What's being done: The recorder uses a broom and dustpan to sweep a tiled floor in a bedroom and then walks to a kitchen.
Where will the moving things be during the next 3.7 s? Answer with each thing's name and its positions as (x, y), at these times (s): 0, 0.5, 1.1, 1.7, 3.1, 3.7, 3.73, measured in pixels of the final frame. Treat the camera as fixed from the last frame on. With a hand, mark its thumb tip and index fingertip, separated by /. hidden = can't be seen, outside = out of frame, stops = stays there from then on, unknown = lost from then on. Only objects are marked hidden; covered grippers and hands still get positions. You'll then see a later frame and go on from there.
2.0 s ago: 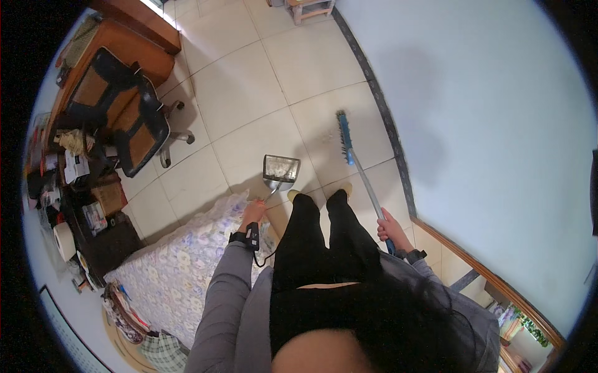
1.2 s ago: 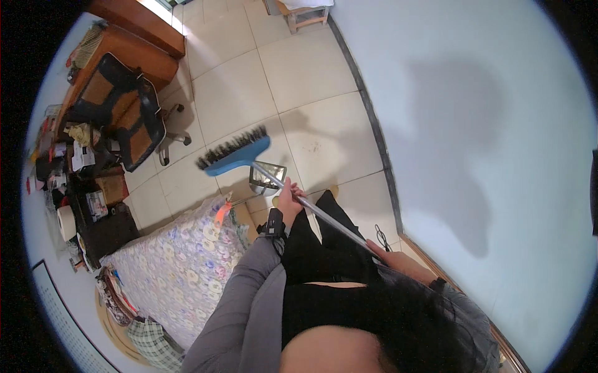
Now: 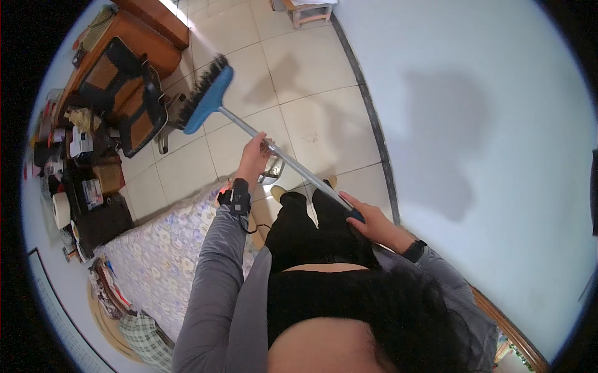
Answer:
blue broom with silver handle: (210, 101) (336, 103) (306, 128) (292, 139) (267, 114) (277, 100) (274, 102)
long-handled metal dustpan: (273, 171) (262, 164) (258, 161) (261, 161) (257, 158) (268, 143) (269, 141)
left hand: (258, 135)/(261, 136) (229, 195)/(222, 191) (237, 185)/(236, 182) (241, 181)/(242, 180) (234, 181)/(234, 180) (256, 176)/(253, 173) (258, 174)/(255, 171)
right hand: (350, 219)/(346, 200) (361, 158)/(363, 152) (346, 198)/(350, 188) (299, 196)/(303, 193) (324, 176)/(327, 166) (317, 143)/(320, 138) (315, 148)/(318, 141)

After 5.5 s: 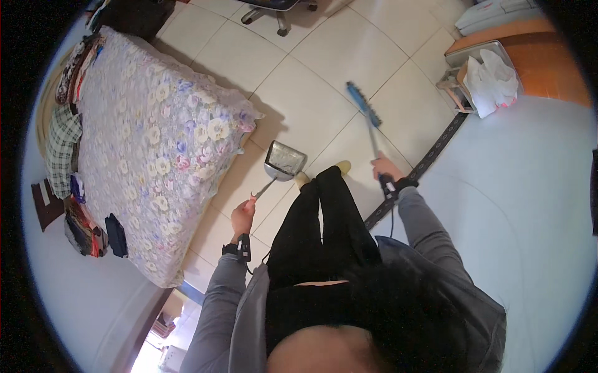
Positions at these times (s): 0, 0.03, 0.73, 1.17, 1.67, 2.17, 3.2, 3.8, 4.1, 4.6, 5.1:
blue broom with silver handle: (363, 104) (358, 106) (275, 130) (273, 150) (298, 160) (261, 188) (300, 213) (280, 250) (309, 259) (245, 277) (285, 326)
long-handled metal dustpan: (284, 161) (284, 162) (266, 172) (259, 205) (247, 236) (234, 240) (245, 249) (245, 258) (238, 266) (243, 259) (260, 298)
left hand: (256, 201)/(252, 201) (254, 203)/(250, 203) (246, 223)/(242, 222) (245, 255)/(247, 256) (232, 272)/(232, 273) (221, 272)/(221, 272) (226, 268)/(226, 266) (213, 273)/(213, 270) (212, 275)/(212, 271) (209, 268)/(210, 265) (228, 298)/(229, 294)
right hand: (376, 172)/(378, 171) (371, 178)/(374, 181) (335, 191)/(333, 170) (330, 202)/(321, 183) (358, 226)/(358, 207) (296, 246)/(295, 230) (303, 269)/(310, 255) (287, 304)/(296, 293) (289, 289)/(291, 286) (245, 312)/(249, 301) (255, 339)/(263, 333)

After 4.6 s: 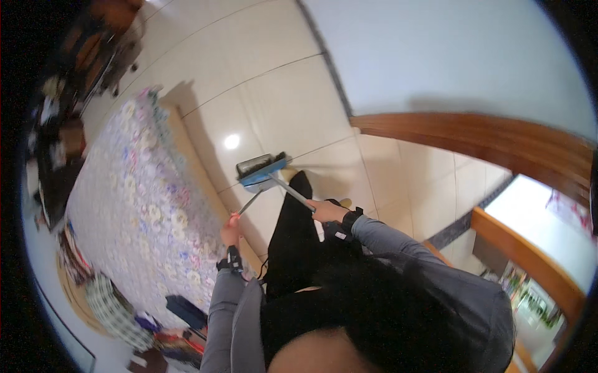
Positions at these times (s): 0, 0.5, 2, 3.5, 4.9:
blue broom with silver handle: (263, 172) (381, 178) (472, 132) (473, 152) (464, 168)
long-handled metal dustpan: (256, 168) (313, 180) (456, 163) (445, 159) (440, 159)
left hand: (238, 216)/(239, 214) (270, 212)/(269, 208) (445, 182)/(439, 179) (441, 175)/(436, 181) (432, 177)/(430, 184)
right hand: (319, 215)/(311, 199) (383, 246)/(384, 228) (466, 173)/(463, 166) (474, 199)/(469, 194) (476, 221)/(472, 213)

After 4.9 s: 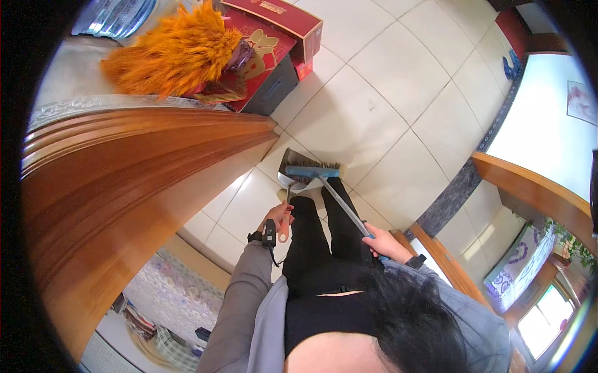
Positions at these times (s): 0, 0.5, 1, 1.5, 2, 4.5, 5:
blue broom with silver handle: (313, 172) (321, 114) (325, 112) (325, 111) (310, 101) (334, 88) (334, 88)
long-handled metal dustpan: (297, 168) (308, 155) (340, 127) (331, 131) (315, 117) (319, 110) (319, 110)
left hand: (286, 201)/(291, 208) (297, 181)/(303, 194) (324, 136)/(324, 157) (310, 131)/(307, 142) (295, 114)/(290, 122) (229, 241)/(232, 235) (199, 265)/(201, 259)
right hand: (365, 238)/(365, 223) (343, 186)/(341, 187) (319, 159)/(313, 165) (302, 134)/(292, 137) (320, 149)/(311, 150) unknown

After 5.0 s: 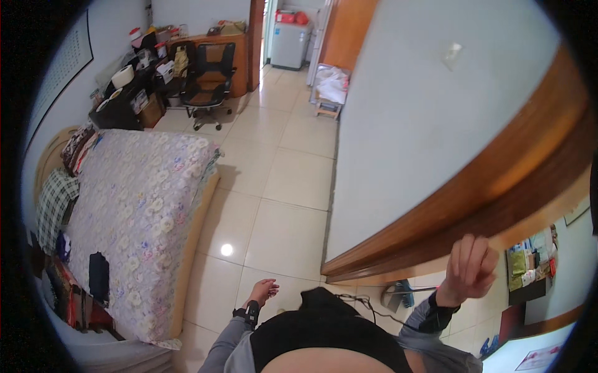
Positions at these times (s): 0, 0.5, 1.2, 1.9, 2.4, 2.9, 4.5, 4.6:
left hand: (273, 281)/(276, 280) (239, 211)/(242, 211) (254, 108)/(257, 109) (267, 70)/(269, 72) (271, 56)/(272, 58) (273, 48)/(274, 51) (255, 37)/(256, 38) (254, 37)/(254, 38)

